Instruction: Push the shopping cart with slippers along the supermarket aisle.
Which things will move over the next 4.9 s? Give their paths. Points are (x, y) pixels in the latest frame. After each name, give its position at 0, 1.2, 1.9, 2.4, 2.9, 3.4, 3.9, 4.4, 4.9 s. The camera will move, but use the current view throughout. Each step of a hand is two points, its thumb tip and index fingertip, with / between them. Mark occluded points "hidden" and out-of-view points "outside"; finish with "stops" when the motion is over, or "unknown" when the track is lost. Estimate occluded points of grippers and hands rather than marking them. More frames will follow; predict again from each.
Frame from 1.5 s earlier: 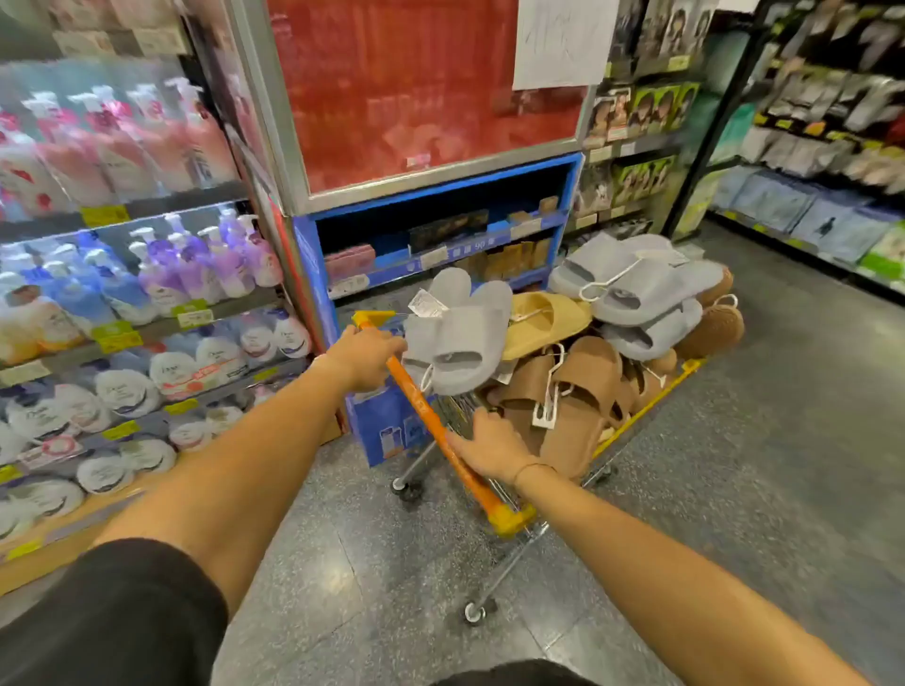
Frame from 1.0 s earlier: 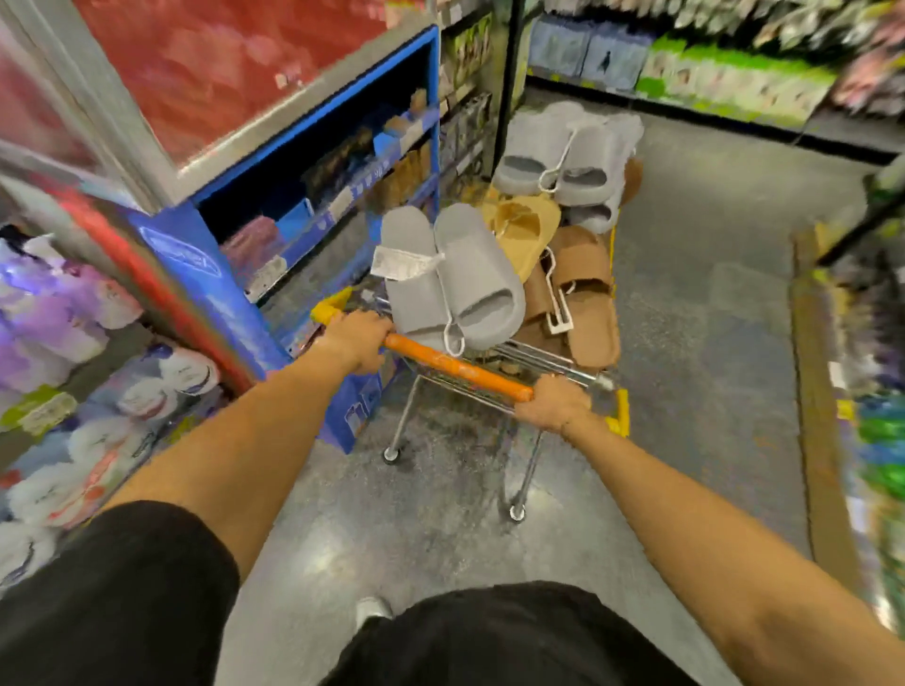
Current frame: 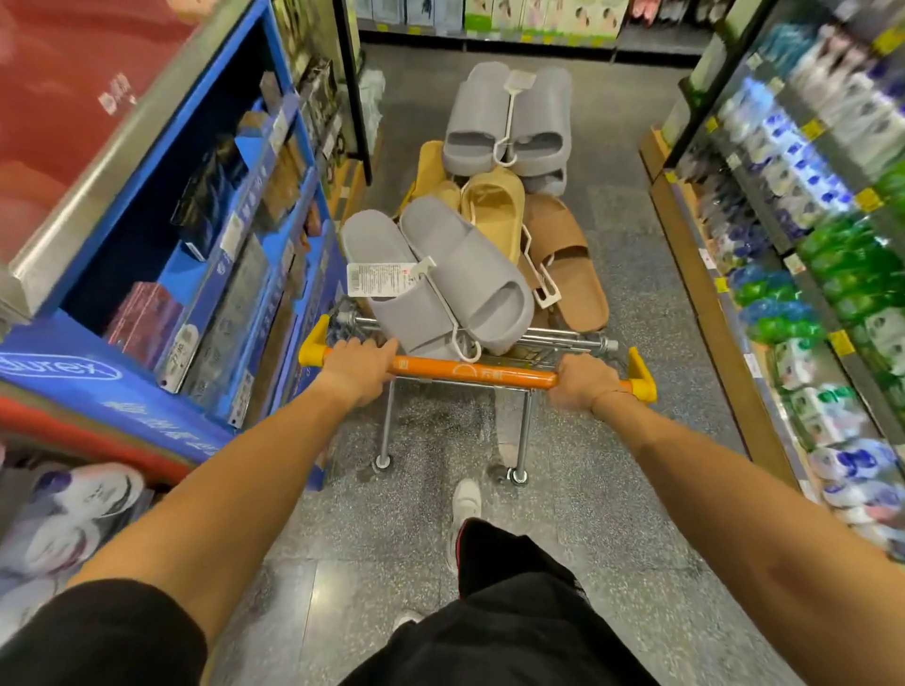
shopping cart with orange handle: (481, 332) (529, 145) (556, 59) (589, 14) outside outside outside outside outside
left hand: (391, 371)/(386, 354) (465, 163)/(458, 156) (517, 73)/(497, 71) (551, 24)/(535, 32) outside outside outside outside outside
right hand: (548, 392)/(557, 386) (569, 188)/(577, 188) (587, 102)/(591, 103) (588, 31)/(599, 42) outside/(610, 4) outside outside outside outside

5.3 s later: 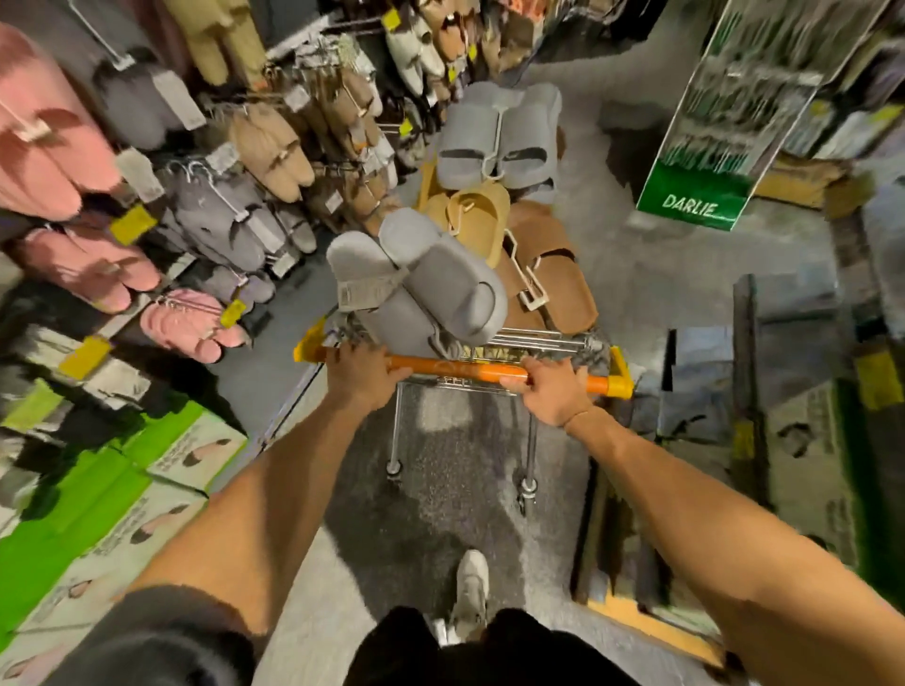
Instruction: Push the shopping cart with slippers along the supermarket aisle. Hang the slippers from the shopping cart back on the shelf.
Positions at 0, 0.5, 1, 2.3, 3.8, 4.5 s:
shopping cart with orange handle: (474, 325) (470, 184) (481, 97) outside outside outside
pair of gray slippers: (417, 286) (417, 286) (417, 286) (417, 286) outside outside
left hand: (409, 366)/(380, 362) (422, 232)/(401, 227) (444, 151)/(429, 150) (506, 32)/(494, 36) outside outside
right hand: (505, 376)/(523, 364) (495, 243)/(509, 247) (502, 157)/(513, 169) (548, 39)/(557, 48) outside outside

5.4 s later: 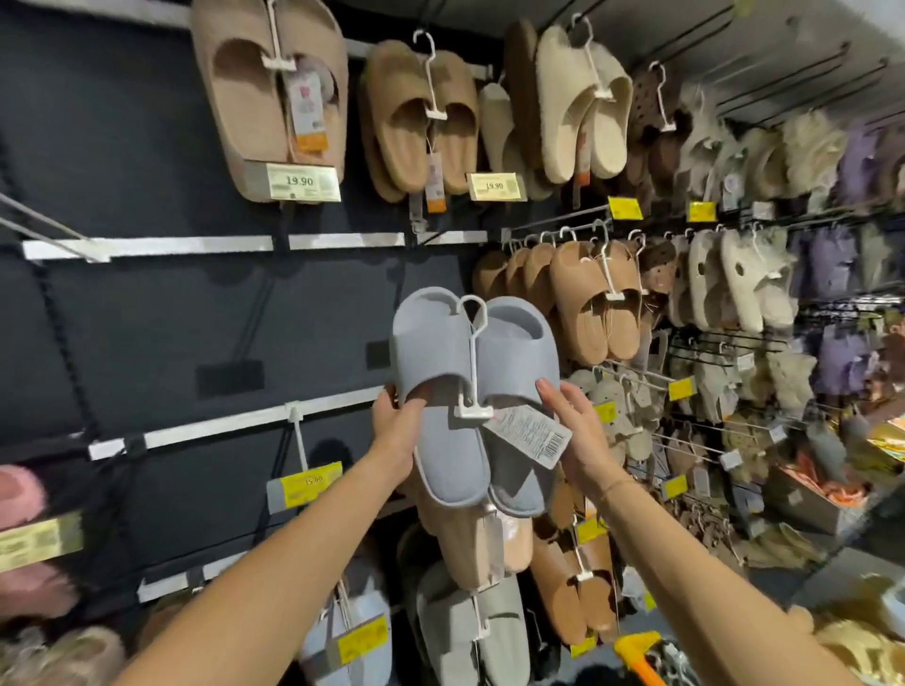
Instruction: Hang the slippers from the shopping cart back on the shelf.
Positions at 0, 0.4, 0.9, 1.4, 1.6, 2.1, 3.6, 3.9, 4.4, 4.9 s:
pair of gray slippers: (474, 399) (482, 315) (473, 284) (428, 297) (421, 308) (421, 300) hidden hidden hidden hidden
pair of gray slippers: hidden hidden hidden hidden hidden hidden outside outside outside (846, 474)
left hand: (430, 396)/(418, 381) (440, 312)/(435, 297) (444, 283)/(433, 274) (401, 299)/(396, 293) (391, 310)/(385, 307) (425, 334)/(419, 344) (904, 612)/(872, 592) outside/(866, 582) outside/(898, 513) (806, 464)/(797, 435)
right hand: (535, 383)/(533, 385) (545, 293)/(535, 307) (531, 263)/(522, 271) (467, 276)/(461, 288) (459, 278)/(450, 293) (461, 311)/(466, 327) outside outside outside (829, 512)/(810, 534)

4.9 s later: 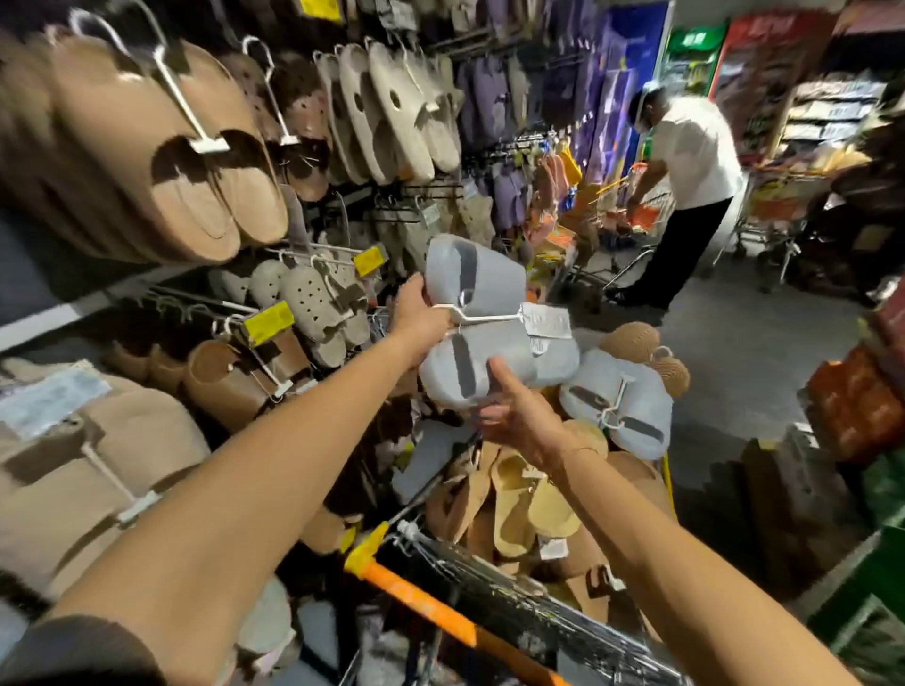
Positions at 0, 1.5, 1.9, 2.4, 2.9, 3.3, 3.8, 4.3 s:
pair of gray slippers: (491, 325) outside outside outside outside outside stops
left hand: (464, 322)/(453, 294) outside outside outside outside outside (366, 413)/(350, 423) (504, 491)/(493, 497)
right hand: (485, 367)/(478, 388) outside outside outside outside (24, 286)/(55, 284) (436, 415)/(462, 418) (569, 461)/(590, 454)

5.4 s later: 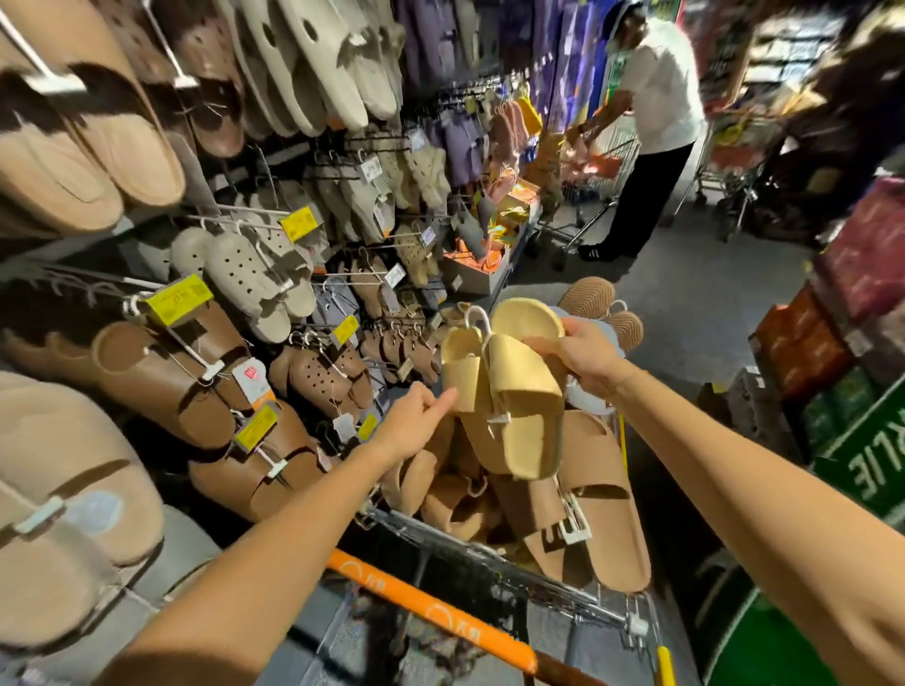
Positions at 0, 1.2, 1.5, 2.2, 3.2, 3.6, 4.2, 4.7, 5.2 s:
pair of yellow slippers: (505, 389) outside outside outside outside stops
pair of gray slippers: (594, 371) (594, 371) (594, 371) (594, 371) (594, 371) (594, 371) (594, 371) (572, 322) (454, 312)
left hand: (458, 389)/(435, 413) outside outside outside outside (286, 399)/(248, 425) (501, 396)/(478, 408) (526, 397)/(510, 408) (448, 308)/(411, 300)
right hand: (525, 340)/(529, 338) outside outside outside outside/(8, 357) (380, 382)/(410, 375) (581, 380)/(591, 385) (547, 359)/(555, 364) (456, 232)/(455, 230)

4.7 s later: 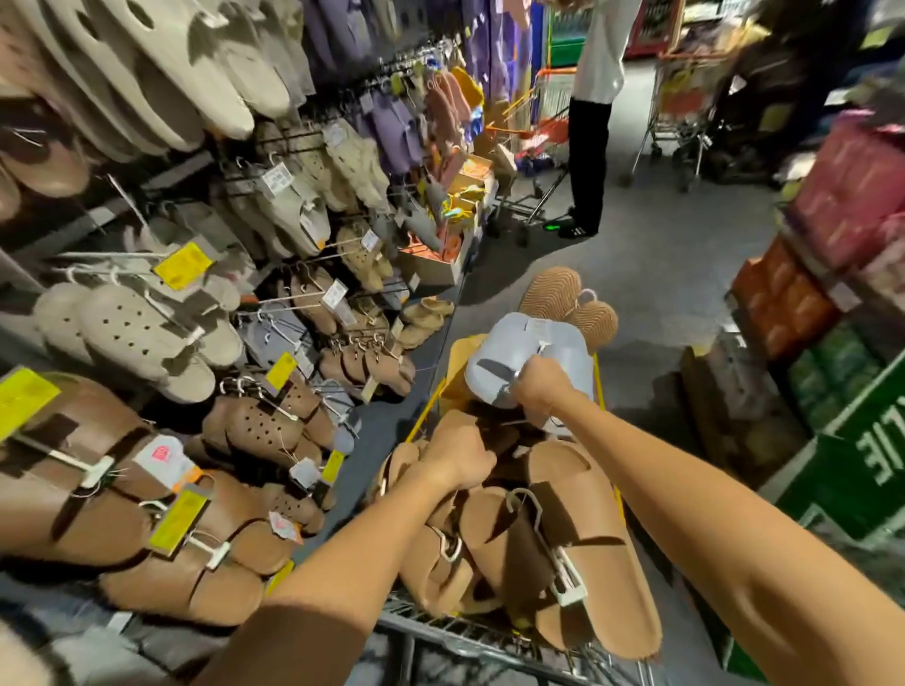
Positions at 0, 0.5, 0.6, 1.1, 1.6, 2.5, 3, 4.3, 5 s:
pair of gray slippers: (529, 365) (398, 369) (342, 379) outside outside outside hidden hidden outside
left hand: (491, 447)/(473, 462) (361, 376)/(316, 366) (269, 403)/(215, 378) outside unknown
right hand: (512, 386)/(523, 389) (352, 275)/(345, 278) (256, 279)/(241, 298) unknown

